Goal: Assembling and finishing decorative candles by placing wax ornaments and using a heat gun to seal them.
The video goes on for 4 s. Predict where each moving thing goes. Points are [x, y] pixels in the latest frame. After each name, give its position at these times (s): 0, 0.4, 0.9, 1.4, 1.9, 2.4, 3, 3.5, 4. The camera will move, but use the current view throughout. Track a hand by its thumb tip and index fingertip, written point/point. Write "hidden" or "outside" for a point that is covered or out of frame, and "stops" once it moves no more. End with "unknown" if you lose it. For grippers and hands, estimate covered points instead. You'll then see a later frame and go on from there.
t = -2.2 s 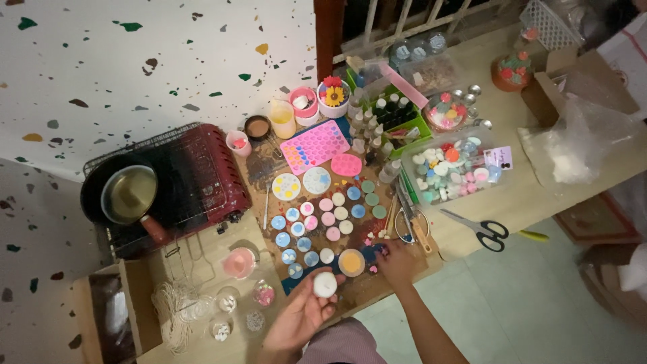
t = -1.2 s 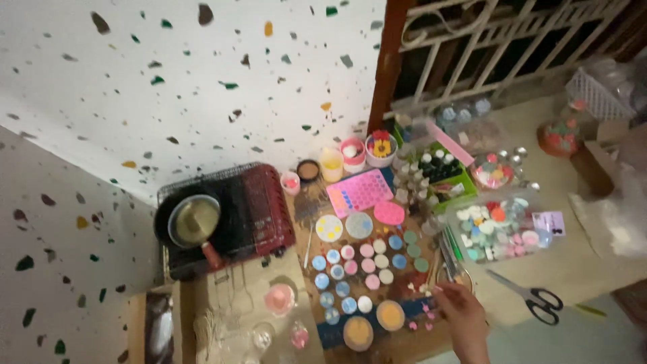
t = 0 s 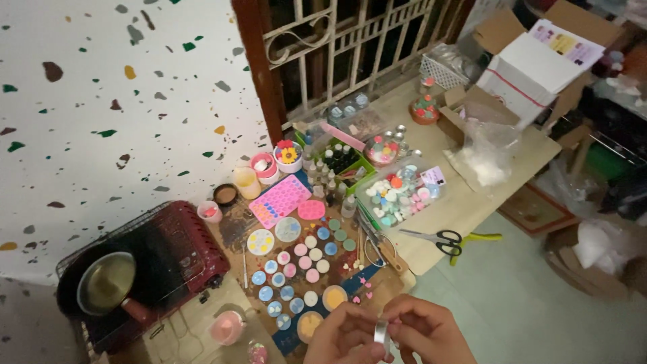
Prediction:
white tealight candle: [381, 332] [391, 331] [380, 321] [367, 329] [357, 332] [356, 335] [358, 345] [354, 338] [355, 340]
pink wax flower: hidden hidden hidden [407, 290] [371, 318] [352, 331] [346, 347] stops
left hand: [382, 349]/[376, 319] [390, 343]/[384, 324] [369, 323]/[375, 301] [354, 337]/[367, 303] [342, 338]/[359, 305] [341, 336]/[359, 308] [345, 343]/[364, 321] [342, 350]/[350, 316] [343, 355]/[351, 319]
right hand: [392, 332]/[388, 322] [398, 329]/[395, 324] [433, 297]/[424, 292] [415, 296]/[403, 279] [382, 321]/[377, 308] [368, 319]/[351, 320] [363, 346]/[337, 342] [349, 355]/[342, 336] [347, 361]/[340, 339]

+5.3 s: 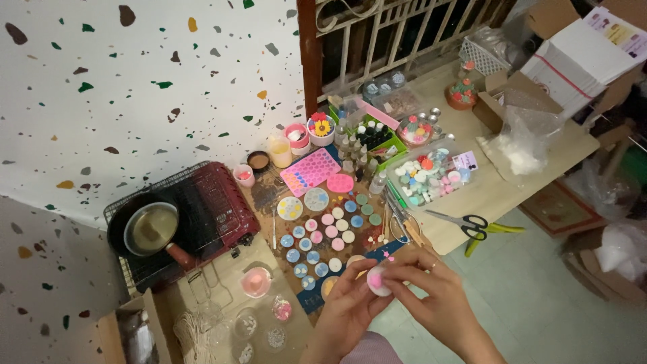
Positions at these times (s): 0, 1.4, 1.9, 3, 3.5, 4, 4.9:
white tealight candle: [379, 281] [352, 266] [351, 267] [349, 259] stops
pink wax flower: [375, 281] [347, 266] [347, 267] [346, 261] stops
left hand: [367, 284]/[372, 262] [338, 269]/[346, 250] [350, 273]/[347, 252] [348, 263]/[343, 247] [334, 261]/[342, 247] [343, 261]/[343, 245] [337, 258]/[342, 241]
right hand: [389, 286]/[381, 278] [390, 268]/[394, 262] [387, 264]/[387, 262] [359, 268]/[356, 254] [354, 267]/[348, 250] [361, 267]/[360, 261] [360, 273]/[360, 265]

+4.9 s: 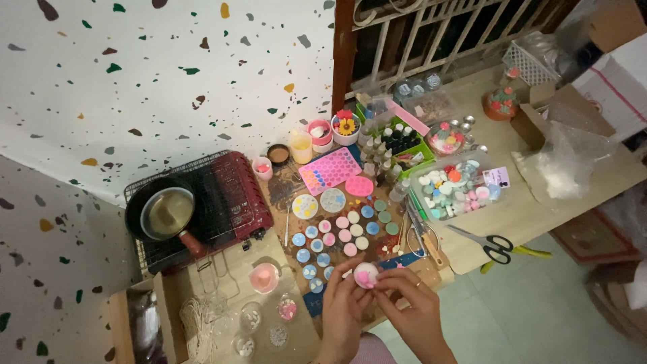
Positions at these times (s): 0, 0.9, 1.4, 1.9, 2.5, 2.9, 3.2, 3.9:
white tealight candle: [366, 275] [353, 270] [355, 279] stops
pink wax flower: [361, 277] [348, 270] [350, 277] stops
small pink wax ornament: [370, 284] [390, 281] stops
small pale pink wax ornament: [404, 267] [404, 267] [404, 267] [404, 267] [399, 268] [393, 259] [374, 277] [391, 268]
left hand: [352, 277]/[359, 259] [336, 272]/[345, 257] [339, 282]/[345, 264] [342, 282]/[348, 265] [340, 281]/[352, 269] [342, 278]/[353, 266] [345, 279]/[349, 261] [344, 283]/[352, 265]
right hand: [375, 296]/[376, 289] [419, 280]/[416, 279] [388, 286]/[388, 280] [388, 285]/[391, 278] [397, 267]/[398, 263] [394, 264]/[390, 257] [376, 280]/[370, 272] [398, 266]/[394, 263]

